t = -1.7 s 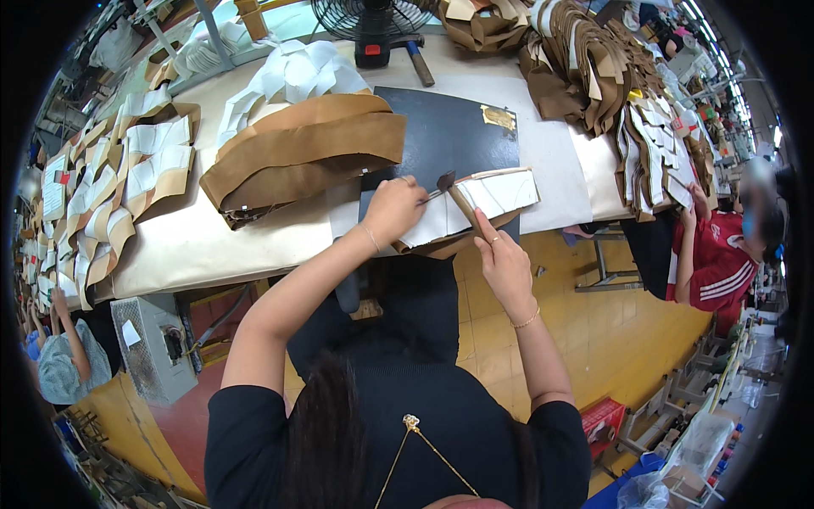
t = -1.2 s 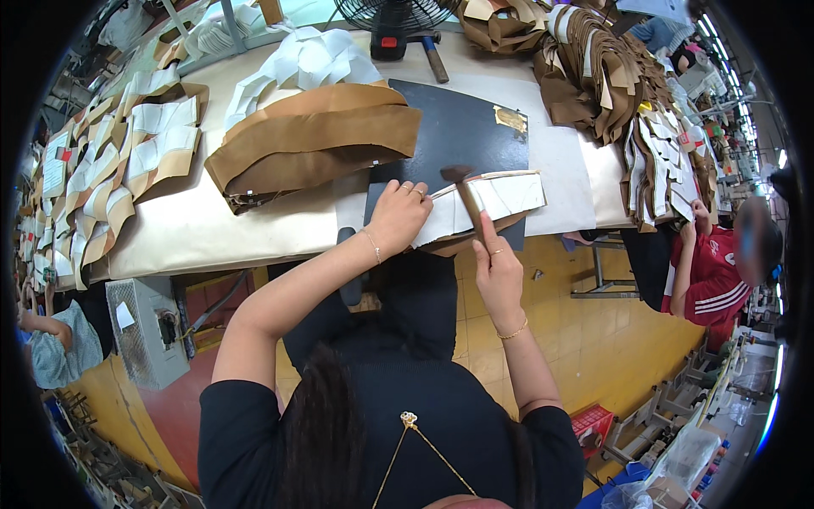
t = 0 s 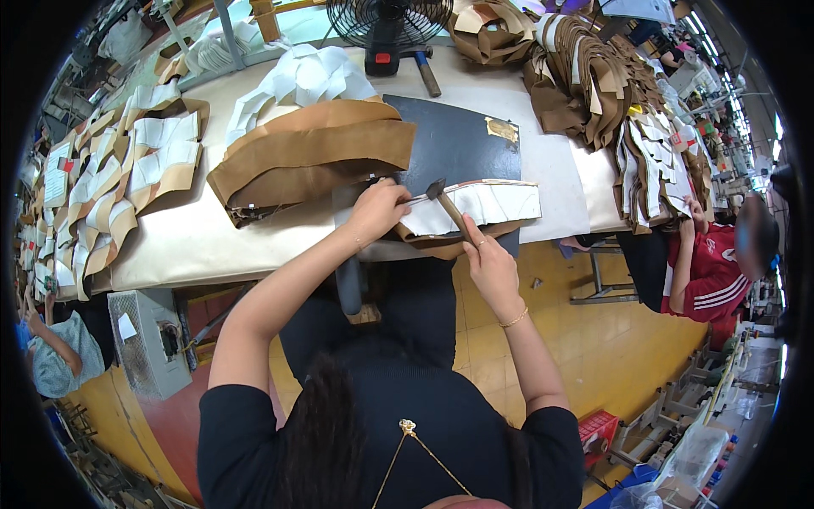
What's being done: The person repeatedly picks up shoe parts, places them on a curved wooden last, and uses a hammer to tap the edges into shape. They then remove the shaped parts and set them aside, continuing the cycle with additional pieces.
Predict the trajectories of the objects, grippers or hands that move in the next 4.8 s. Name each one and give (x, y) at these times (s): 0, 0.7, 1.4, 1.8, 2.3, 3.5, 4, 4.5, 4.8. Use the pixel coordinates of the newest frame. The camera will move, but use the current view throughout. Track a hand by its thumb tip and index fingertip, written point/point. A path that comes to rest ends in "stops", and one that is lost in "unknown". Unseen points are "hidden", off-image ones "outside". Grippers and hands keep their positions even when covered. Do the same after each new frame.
wooden-handled hammer: (458, 219) (448, 213) (439, 213) (425, 228) (472, 158) (456, 144) stops
small white fabric patch: (127, 327) (127, 327) (127, 327) (127, 327) (127, 327) (104, 308) (398, 309) (575, 286) (584, 285)
left hand: (407, 204)/(407, 201) (398, 221)/(398, 216) (395, 228)/(390, 224) (396, 228)/(381, 230) (177, 256)/(184, 262) (98, 312)/(98, 314) (381, 286)/(394, 284) (471, 218)/(484, 228) (467, 190)/(472, 195)
right hand: (467, 244)/(466, 213) (455, 250)/(452, 217) (450, 251)/(445, 217) (449, 252)/(439, 223) (450, 164)/(479, 145) (409, 205)/(409, 189) (397, 304)/(385, 259) (563, 268)/(569, 258) (568, 271)/(570, 265)

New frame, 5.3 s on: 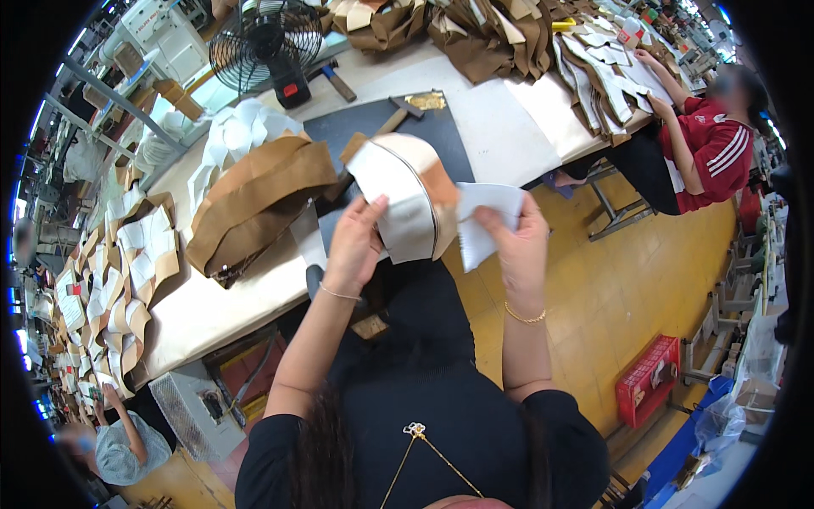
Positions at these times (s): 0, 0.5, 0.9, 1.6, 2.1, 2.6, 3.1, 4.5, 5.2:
brown shoe upper with white lining: (402, 197) (388, 201) (387, 199) (389, 200) (396, 209) (401, 215) (405, 217) (402, 246) (419, 287)
small white fabric patch: (486, 221) (402, 250) (400, 252) (396, 255) (391, 259) (389, 264) (395, 255) (388, 290) (399, 306)
left hand: (380, 197)/(389, 186) (365, 233)/(405, 236) (379, 238)/(408, 241) (405, 246)/(410, 239) (394, 251)/(398, 243) (405, 255)/(408, 239) (414, 251)/(405, 231) (408, 296)/(408, 278) (413, 298)/(407, 291)
right hand: (477, 206)/(486, 197) (416, 238)/(429, 235) (417, 242)/(429, 240) (423, 244)/(436, 236) (430, 238)/(431, 248) (433, 243)/(436, 253) (441, 243)/(437, 255) (397, 238)/(396, 218) (431, 284)/(446, 270)

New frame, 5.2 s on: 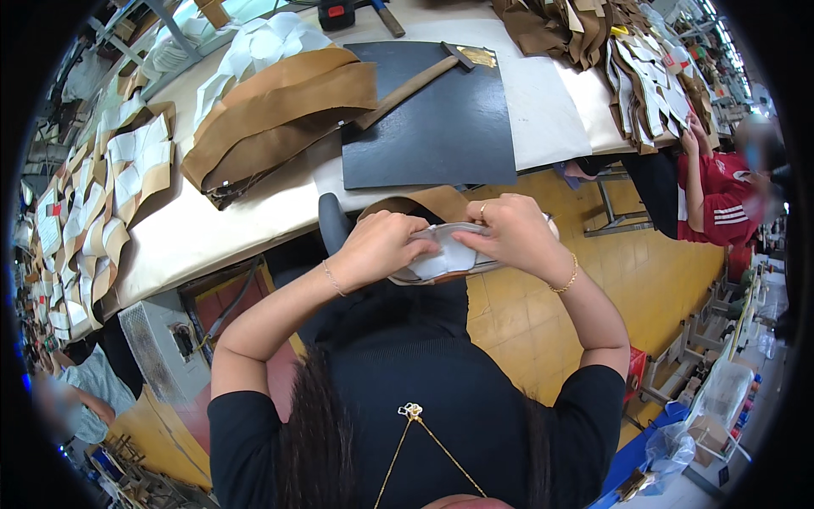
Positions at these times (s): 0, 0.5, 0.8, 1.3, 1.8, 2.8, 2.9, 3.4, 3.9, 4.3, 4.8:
wooden-handled hammer: (410, 87) (410, 87) (410, 87) (410, 87) (410, 87) (461, 122) (478, 101) (326, 184) (328, 194) (339, 203) (359, 244)
brown shoe upper with white lining: (445, 238) (479, 159) (325, 140) (333, 209) (337, 212) (333, 212) (334, 211) (331, 213) (331, 216) (333, 214) (337, 213)
small white fabric patch: (441, 253) (474, 156) hidden hidden hidden hidden hidden hidden hidden hidden hidden
left hand: (434, 249)/(425, 240) (424, 149)/(420, 132) (299, 218)/(303, 187) (315, 260)/(315, 222) (340, 270)/(319, 221) (356, 241)/(329, 201) (356, 240)/(327, 198) (366, 237)/(326, 216) (367, 239)/(323, 220) (372, 241)/(325, 221) (371, 249)/(325, 224)
right hand: (458, 237)/(474, 226) (527, 131)/(529, 116) (406, 189)/(370, 173) (394, 226)/(356, 201) (381, 236)/(356, 208) (452, 102)/(460, 96) (481, 113)/(484, 94) (367, 198)/(346, 170) (376, 213)/(344, 181) (372, 228)/(339, 192) (394, 253)/(357, 226)

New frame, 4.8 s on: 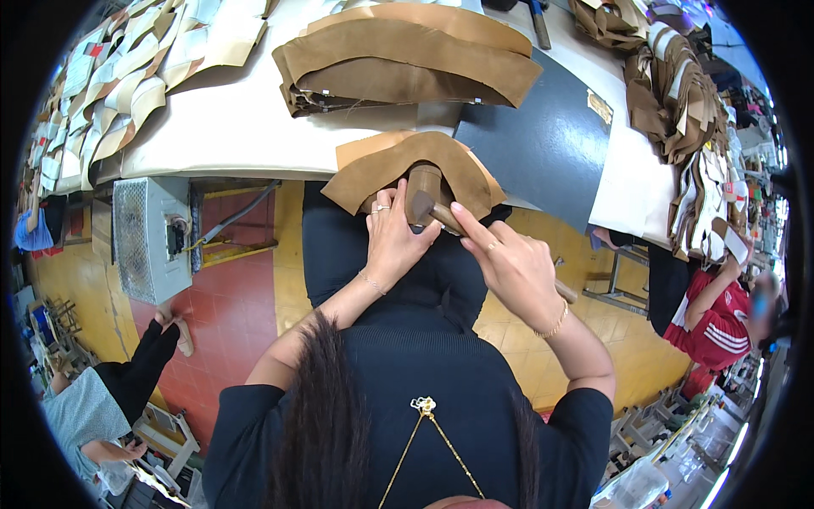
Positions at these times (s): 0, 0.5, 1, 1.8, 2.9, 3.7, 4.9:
wooden-handled hammer: (460, 227) (469, 262) (461, 226) (454, 172) (580, 182) stops
brown shoe upper with white lining: (416, 176) (417, 174) (417, 174) (416, 177) (414, 180) (410, 181) (429, 113)
left hand: (434, 226)/(398, 180) (438, 223)/(400, 177) (438, 223)/(400, 180) (440, 223)/(402, 179) (443, 190)/(443, 146) (421, 221)/(409, 176) (269, 117)/(278, 118)
right hand: (474, 247)/(459, 206) (468, 264)/(463, 229) (469, 249)/(465, 211) (478, 186)/(458, 158) (530, 155)/(539, 128) (431, 241)/(437, 195) (562, 156)/(557, 153)

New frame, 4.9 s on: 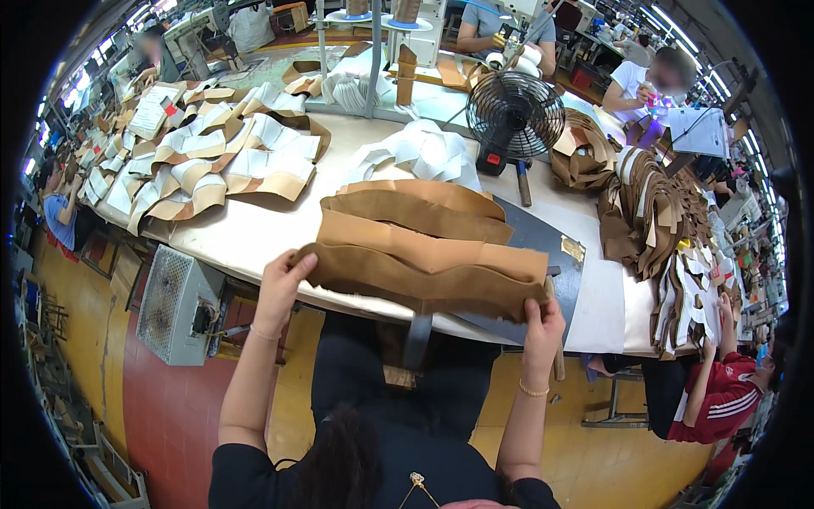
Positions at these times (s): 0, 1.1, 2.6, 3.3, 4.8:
wooden-handled hammer: (556, 318) (545, 284) (553, 316) stops
brown shoe upper with white lining: (427, 270) (422, 212) (422, 212) (422, 212) hidden
stack of brown shoe uppers: (417, 214) (417, 214) (417, 214) (417, 214) (380, 246)
bundle of white-lined shoe uppers: (680, 299) (680, 299) (664, 307) (643, 317) (628, 311)
left hand: (314, 254)/(319, 256) (452, 304)/(475, 278) (419, 329)/(436, 309) (432, 327)/(448, 302) (312, 236)/(302, 226)
right hand: (528, 297)/(525, 295) (535, 291)/(543, 282) (665, 332)/(659, 341) (635, 337)/(626, 334) (458, 230)/(461, 230)

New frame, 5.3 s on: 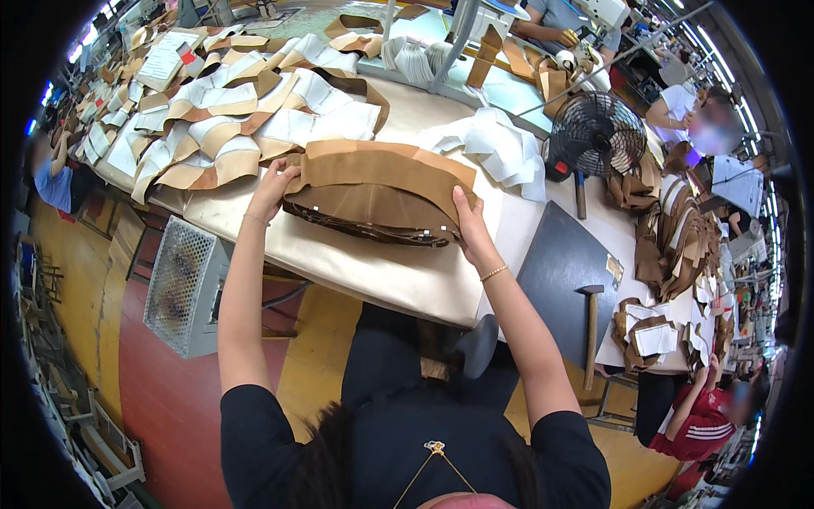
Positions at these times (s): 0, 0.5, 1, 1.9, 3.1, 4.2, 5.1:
wooden-handled hammer: (591, 331) (591, 331) (591, 331) (591, 331) (629, 314) (634, 324) (619, 329)
brown shoe upper with white lining: hidden hidden hidden hidden (551, 278) (563, 305) (556, 312)
left hand: (298, 166)/(292, 160) (387, 188)/(374, 151) (375, 186)/(361, 147) (570, 303)/(586, 283) (502, 286)/(492, 259) (515, 283)/(501, 277) (594, 299)/(596, 292)
right hand: (456, 188)/(460, 194) (449, 187)/(463, 191) (579, 291)/(580, 284) (718, 296)/(717, 297) (615, 310)/(612, 315) (627, 315)/(634, 311) (610, 345)/(621, 331)

